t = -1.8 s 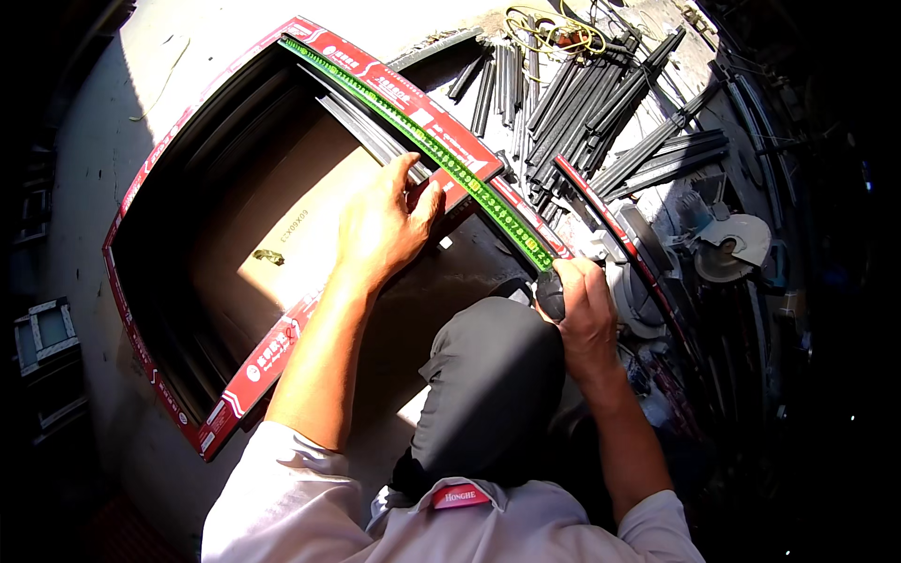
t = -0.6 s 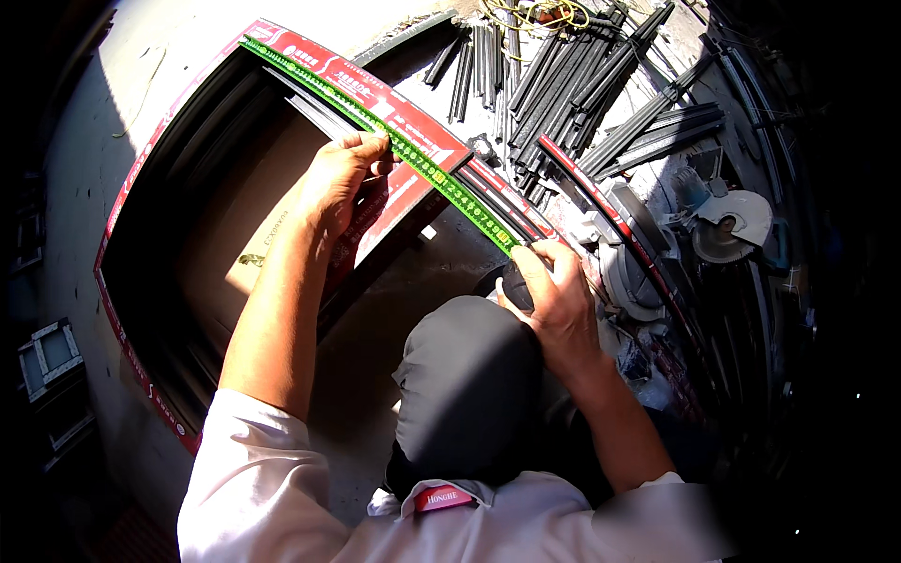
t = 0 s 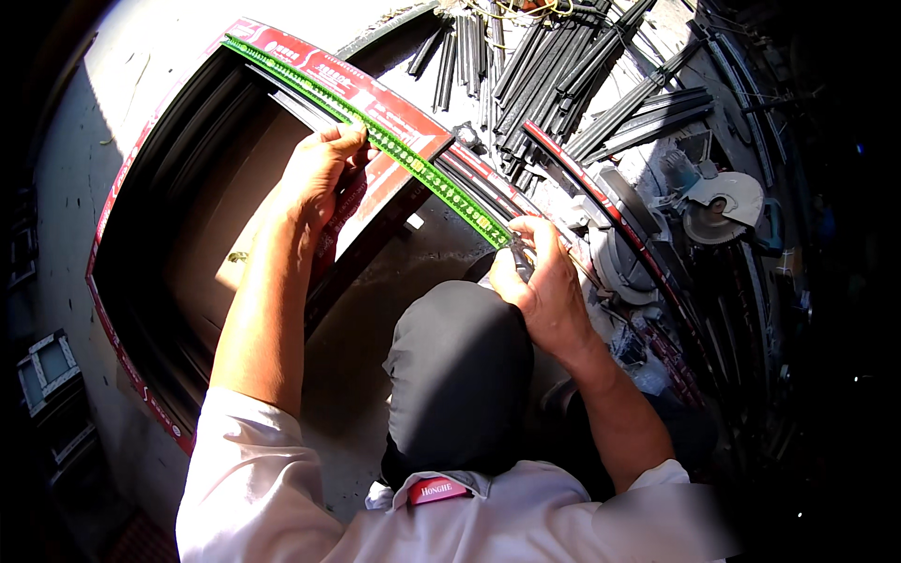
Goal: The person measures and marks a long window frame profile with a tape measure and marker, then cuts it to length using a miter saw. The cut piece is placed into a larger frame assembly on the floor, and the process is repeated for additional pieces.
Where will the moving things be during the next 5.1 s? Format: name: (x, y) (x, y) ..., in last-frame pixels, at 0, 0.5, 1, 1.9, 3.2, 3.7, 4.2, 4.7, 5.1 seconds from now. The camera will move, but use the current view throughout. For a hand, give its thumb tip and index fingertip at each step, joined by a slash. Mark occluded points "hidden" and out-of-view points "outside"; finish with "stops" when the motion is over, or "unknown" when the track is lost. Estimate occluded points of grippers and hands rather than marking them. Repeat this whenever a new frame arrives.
tape measure with black case and green blade: (520, 262) (513, 253) (494, 234) (482, 244) (476, 252) stops
right hand: (503, 259)/(519, 224) (498, 253)/(507, 227) (473, 229)/(483, 209) (452, 208)/(459, 219) (447, 200)/(462, 224) (455, 192)/(476, 216) stops

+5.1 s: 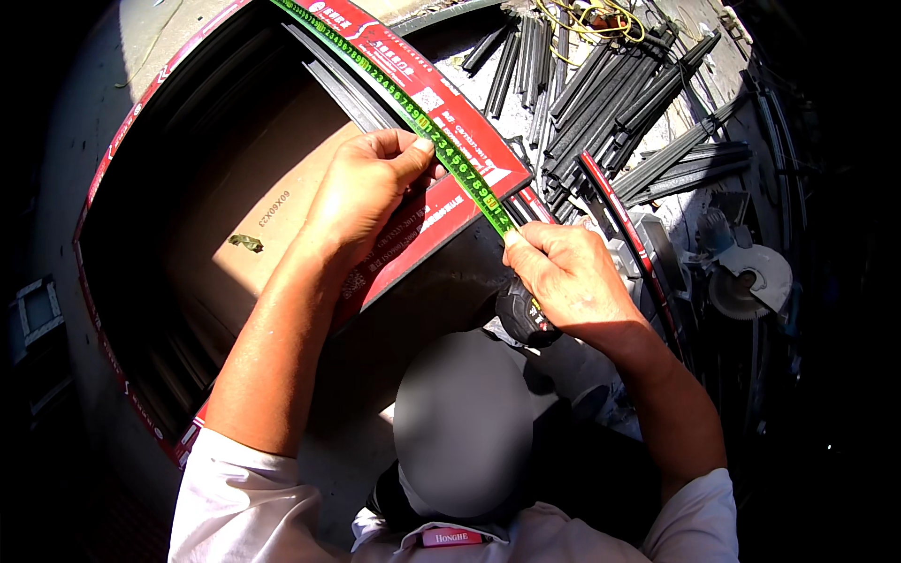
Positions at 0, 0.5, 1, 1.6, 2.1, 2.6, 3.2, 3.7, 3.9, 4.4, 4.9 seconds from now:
tape measure with black case and green blade: (525, 314) (523, 311) (521, 309) (513, 306) (650, 371) (666, 390) (680, 364) (676, 352) (676, 353) (670, 357) (663, 357)
left hand: (432, 140)/(436, 157) (432, 145)/(433, 156) (428, 146)/(429, 159) (405, 113)/(413, 141) (383, 113)/(381, 113) (634, 248)/(645, 234) (618, 248)/(631, 233) (602, 231)/(609, 215) (603, 223)/(609, 214) (598, 221)/(608, 213) (594, 217)/(607, 207)
right hand: (517, 243)/(533, 276) (515, 242)/(531, 273) (513, 242)/(526, 273) (503, 234)/(513, 257) (653, 330)/(642, 344) (668, 365)/(665, 375) (672, 346)/(671, 357) (668, 333)/(669, 346) (668, 335)/(668, 348) (663, 329)/(662, 341) (665, 325)/(661, 333)

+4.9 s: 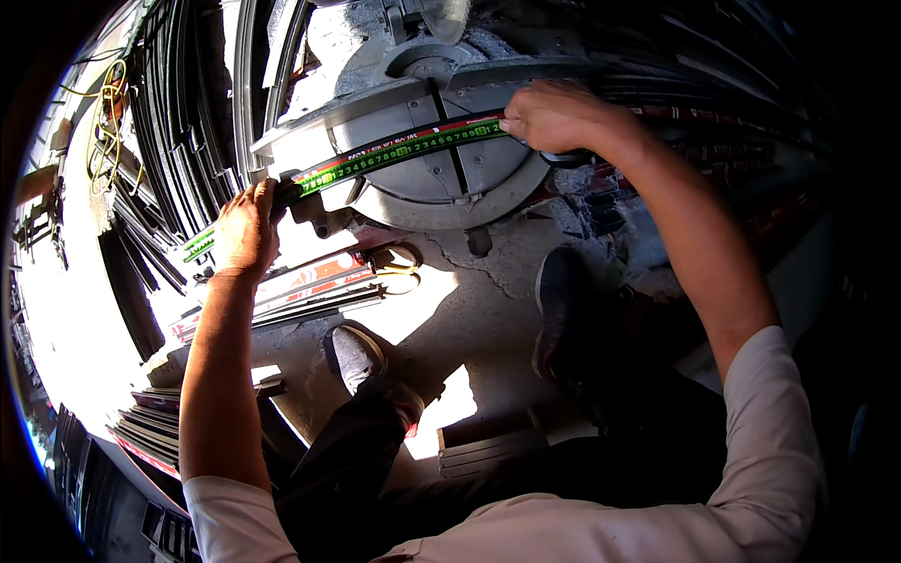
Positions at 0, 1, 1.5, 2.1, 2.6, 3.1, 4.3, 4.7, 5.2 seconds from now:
tape measure with black case and green blade: (566, 152) (561, 155) (557, 155) (556, 155) (557, 154) (557, 158) (541, 158) stops
white marker with blue end: hidden hidden hidden hidden hidden hidden hidden (518, 229) (560, 217)
left hand: (279, 209)/(270, 183) (276, 208)/(267, 179) (276, 210)/(268, 180) (359, 203)/(342, 146) (481, 192)/(451, 127) (483, 191)/(450, 128) (478, 186)/(446, 124) stops
right hand: (505, 123)/(525, 128) (505, 126)/(526, 131) (504, 128)/(522, 130) (502, 126)/(522, 130) (502, 125)/(519, 127) (501, 127)/(518, 126) (528, 213)/(530, 223) (516, 203)/(520, 202) (551, 223)/(554, 226)

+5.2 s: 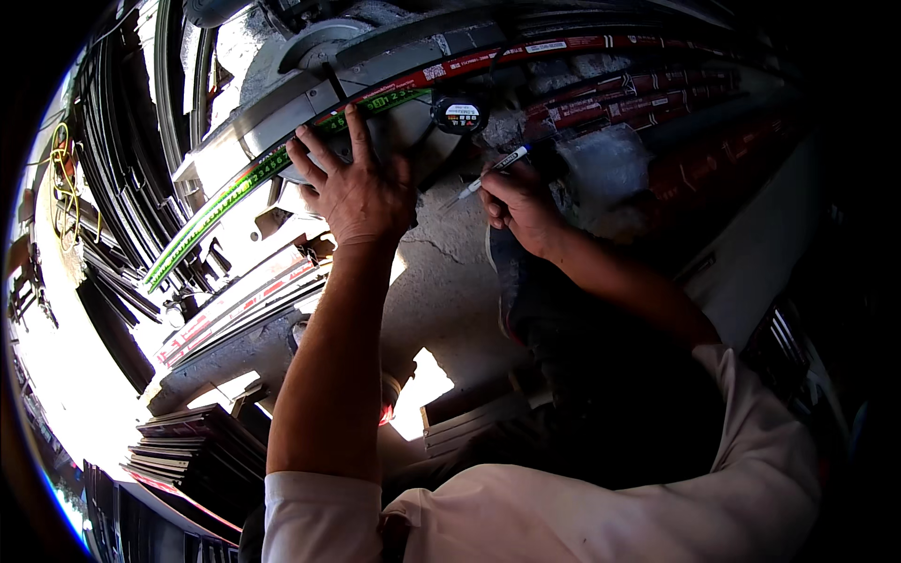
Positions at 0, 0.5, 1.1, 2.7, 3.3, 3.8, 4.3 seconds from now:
tape measure with black case and green blade: (459, 113) (455, 101) hidden (395, 110) (394, 111) (393, 112) hidden
white marker with blue end: (491, 172) (436, 130) (437, 71) (370, 65) (372, 64) (372, 62) (386, 49)
right hand: (482, 179)/(486, 182) (419, 148)/(429, 136) (405, 92)/(414, 88) (350, 91)/(350, 80) (352, 90)/(351, 79) (351, 88)/(349, 79) (356, 79)/(357, 72)

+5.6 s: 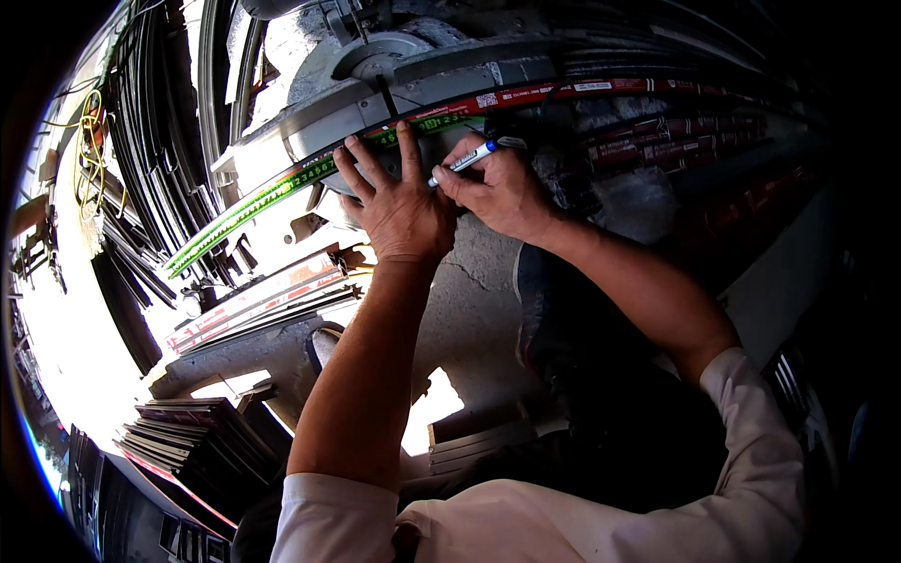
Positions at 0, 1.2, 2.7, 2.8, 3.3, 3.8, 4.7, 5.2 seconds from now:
tape measure with black case and green blade: (507, 138) (508, 144) (503, 163) (508, 184) (513, 254) (504, 240) stops
white marker with blue end: (463, 163) (507, 230) (500, 237) (500, 237) hidden hidden hidden hidden
left hand: (442, 178)/(399, 124) (447, 175)/(399, 122) (406, 190)/(375, 142) (377, 194)/(357, 161) (256, 200)/(236, 189) (255, 199)/(250, 205) (257, 203)/(247, 211) (260, 198)/(249, 214)
right hand: (435, 176)/(451, 173) (506, 226)/(510, 242) (480, 166)/(480, 162) (484, 193)/(487, 188) (497, 265)/(497, 260) (499, 199)/(503, 195) (593, 77)/(594, 78) (594, 77)/(595, 78)

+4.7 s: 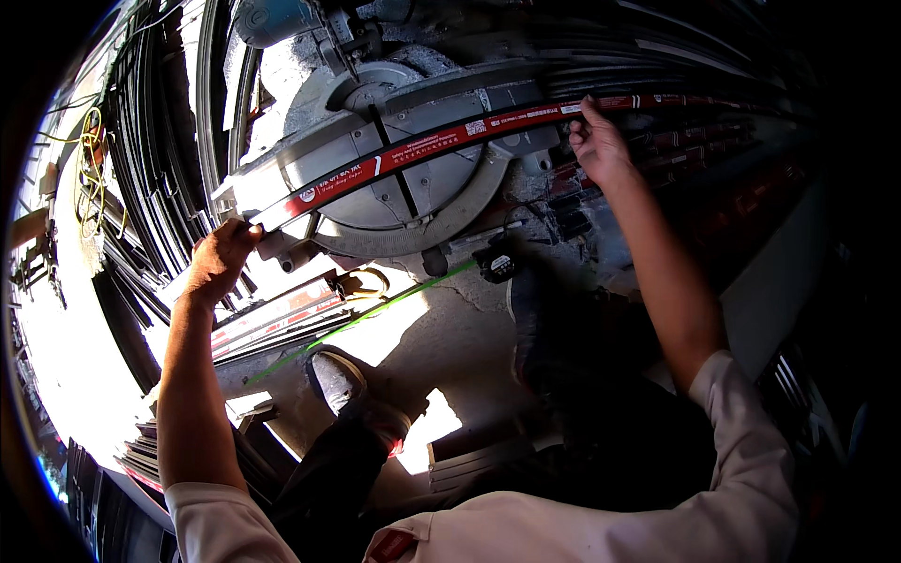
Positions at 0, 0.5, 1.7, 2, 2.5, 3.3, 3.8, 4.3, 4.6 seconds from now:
long black window profile with red film: (420, 148) (418, 148) (414, 120) stops
left hand: (256, 230)/(247, 236) (259, 225)/(248, 239) (252, 200)/(241, 218) (251, 201)/(241, 214) (250, 202)/(240, 220) (251, 201)/(242, 214) (252, 201)/(244, 211) (254, 198)/(241, 220) (253, 198)/(245, 214)
right hand: (580, 97)/(582, 98) (582, 97)/(583, 97) (576, 77)/(580, 78) (574, 76)/(575, 79) (533, 85)/(554, 45) (509, 108)/(523, 52) (508, 107)/(524, 55) (510, 105)/(525, 50) (519, 108)/(523, 49)

